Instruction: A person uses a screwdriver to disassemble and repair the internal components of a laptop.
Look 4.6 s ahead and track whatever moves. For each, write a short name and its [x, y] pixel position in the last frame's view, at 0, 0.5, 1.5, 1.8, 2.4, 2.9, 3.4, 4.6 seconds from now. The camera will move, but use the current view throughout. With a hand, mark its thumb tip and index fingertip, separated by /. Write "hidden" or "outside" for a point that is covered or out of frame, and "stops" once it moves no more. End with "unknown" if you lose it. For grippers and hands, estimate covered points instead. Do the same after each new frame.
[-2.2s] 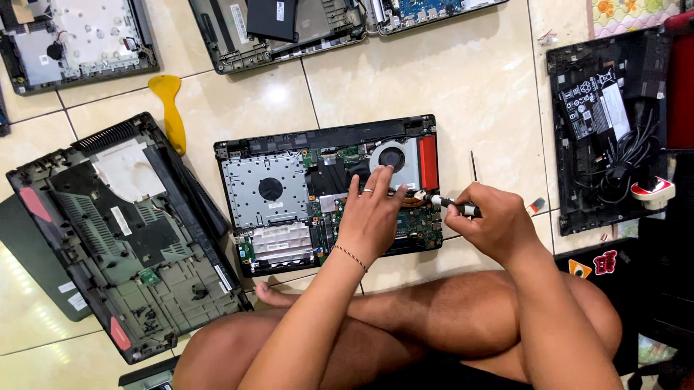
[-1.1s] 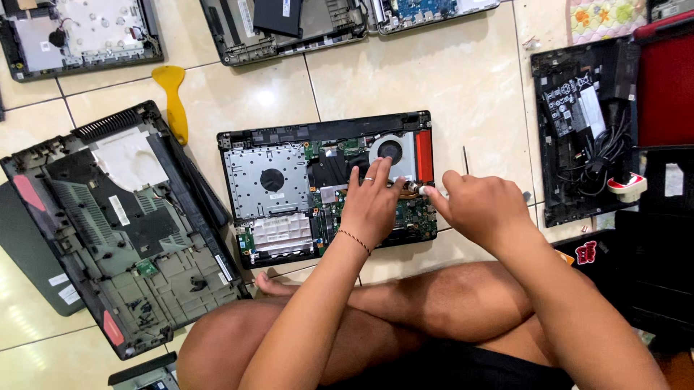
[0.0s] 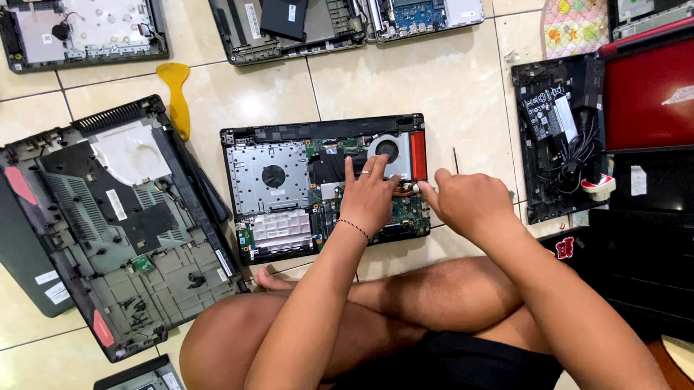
black and white precision screwdriver: [428, 187] [429, 183] [447, 181] [462, 158] [480, 162] [479, 164] [481, 164] [462, 176]
left hand: [388, 196]/[397, 180] [387, 198]/[397, 181] [385, 194]/[396, 180] [390, 191]/[397, 180] [408, 162]/[417, 149] [411, 164]/[416, 164] [411, 163]/[416, 166] [407, 158]/[415, 151]
right hand: [427, 190]/[448, 188] [423, 184]/[446, 185] [448, 182]/[466, 179] [472, 160]/[478, 155] [497, 154]/[503, 159] [495, 158]/[500, 160] [494, 159]/[500, 161] [468, 178]/[480, 175]

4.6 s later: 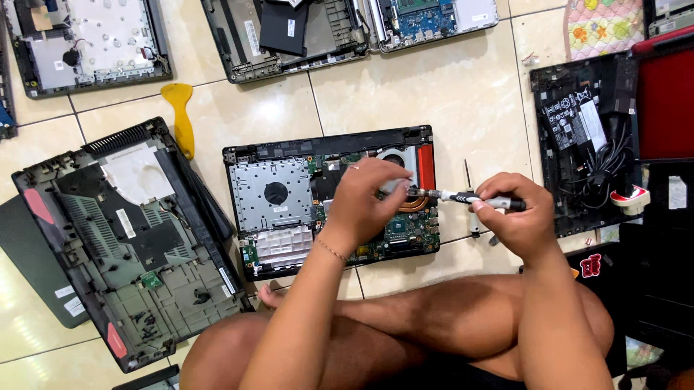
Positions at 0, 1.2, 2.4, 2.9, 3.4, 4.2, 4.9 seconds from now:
black and white precision screwdriver: [467, 198] [402, 160] [456, 168] [462, 171] [461, 174] [394, 160] [383, 161]
left hand: [406, 182]/[414, 175] [402, 214]/[401, 180] [393, 174]/[395, 165] [397, 178]/[403, 170] [399, 185]/[406, 179] [407, 214]/[396, 191] [406, 218]/[397, 191]
right hand: [474, 201]/[488, 198] [398, 159]/[404, 153] [464, 165]/[480, 163] [470, 168]/[485, 166] [464, 173]/[478, 170] [394, 161]/[398, 155] [384, 168]/[402, 158]

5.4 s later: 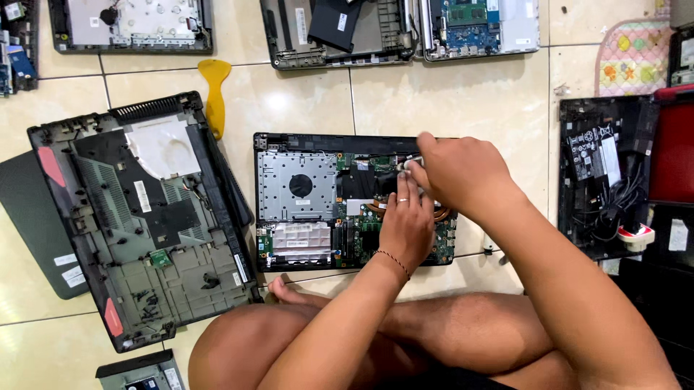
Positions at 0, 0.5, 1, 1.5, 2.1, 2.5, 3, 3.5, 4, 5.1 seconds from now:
black and white precision screwdriver: [413, 164] [410, 164] [410, 164] [409, 163] [406, 164] [416, 160] [418, 163] [551, 266] outside outside
left hand: [426, 220]/[424, 193] [426, 223]/[425, 189] [426, 221]/[424, 189] [427, 223]/[424, 192] [429, 221]/[426, 192] [428, 217]/[425, 189] [427, 223]/[424, 189] [445, 242]/[451, 215] outside outside
right hand: [413, 165]/[435, 155] [416, 163]/[438, 157] [414, 159]/[439, 155] [416, 158]/[439, 154] [412, 157]/[435, 153] [412, 164]/[433, 150] [416, 166]/[432, 153] [564, 266]/[574, 262] outside outside

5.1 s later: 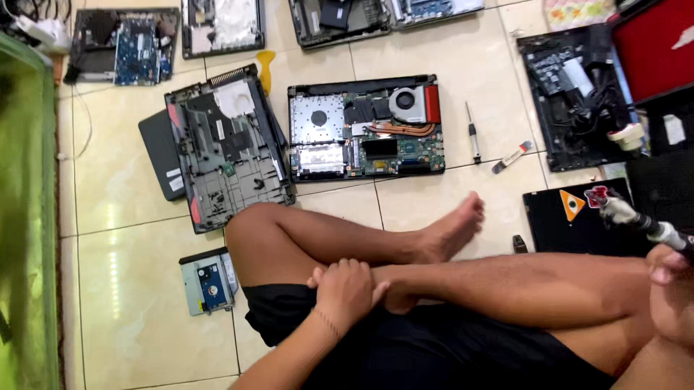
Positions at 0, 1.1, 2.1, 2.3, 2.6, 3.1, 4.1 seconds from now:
black and white precision screwdriver: [654, 227] [494, 123] [487, 125] [487, 125] [487, 125] [485, 130] [474, 144]
left hand: [389, 278]/[361, 273] [425, 223]/[412, 202] [421, 197]/[419, 189] [424, 193]/[424, 184] [423, 201]/[423, 184] [422, 197]/[422, 181] [424, 203]/[423, 189]
right hand: outside/[688, 249] [509, 121]/[516, 119] [498, 118]/[505, 119] [500, 117]/[506, 119] [500, 117]/[506, 119] [497, 123]/[503, 121] [478, 139]/[484, 136]

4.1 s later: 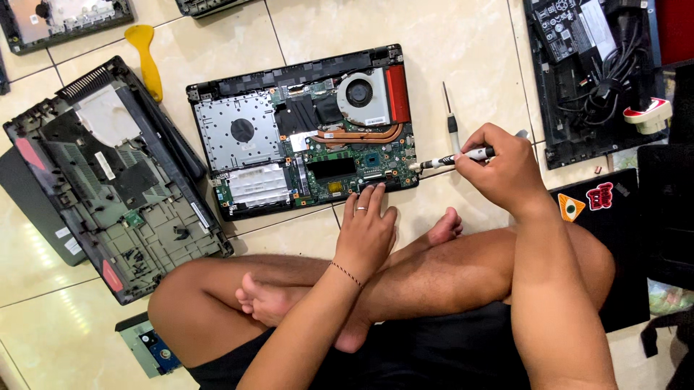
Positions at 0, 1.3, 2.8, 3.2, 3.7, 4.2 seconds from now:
black and white precision screwdriver: [453, 159] [448, 167] [382, 214] [378, 225] [371, 227] [371, 227]
left hand: [392, 227]/[390, 212] [397, 222]/[391, 203] [163, 241]/[165, 238] [190, 230]/[183, 221] [292, 209]/[293, 196] [300, 210]/[290, 197]
right hand: [460, 156]/[468, 151] [459, 162]/[464, 155] [397, 227]/[394, 213] [392, 232]/[392, 218] [361, 208]/[358, 192] [359, 206]/[356, 191]

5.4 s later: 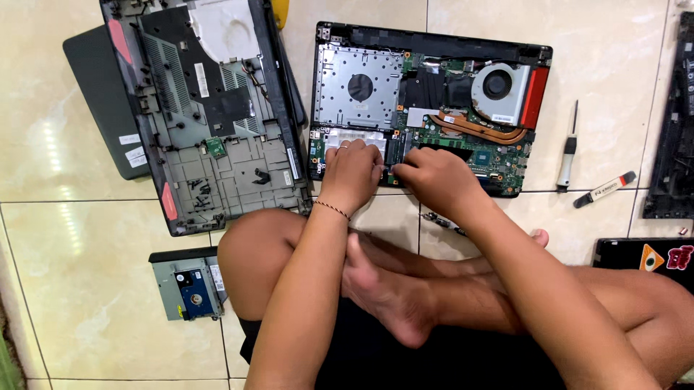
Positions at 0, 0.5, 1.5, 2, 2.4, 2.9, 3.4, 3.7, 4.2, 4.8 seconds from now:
left hand: [380, 168]/[376, 167] [376, 170]/[375, 169] [380, 170]/[377, 167] [380, 168]/[378, 167] [378, 168]/[377, 167] [380, 168]/[378, 167] [382, 168]/[378, 168] [382, 168]/[378, 167] [381, 170]/[380, 159] [439, 199]/[434, 190]
right hand: [405, 173]/[403, 170] [400, 179]/[399, 172] [395, 179]/[392, 172] [405, 177]/[399, 168] [400, 183]/[393, 172] [404, 178]/[398, 169] [402, 180]/[396, 172] [399, 184]/[393, 172] [482, 197]/[476, 177] [459, 196]/[460, 186]

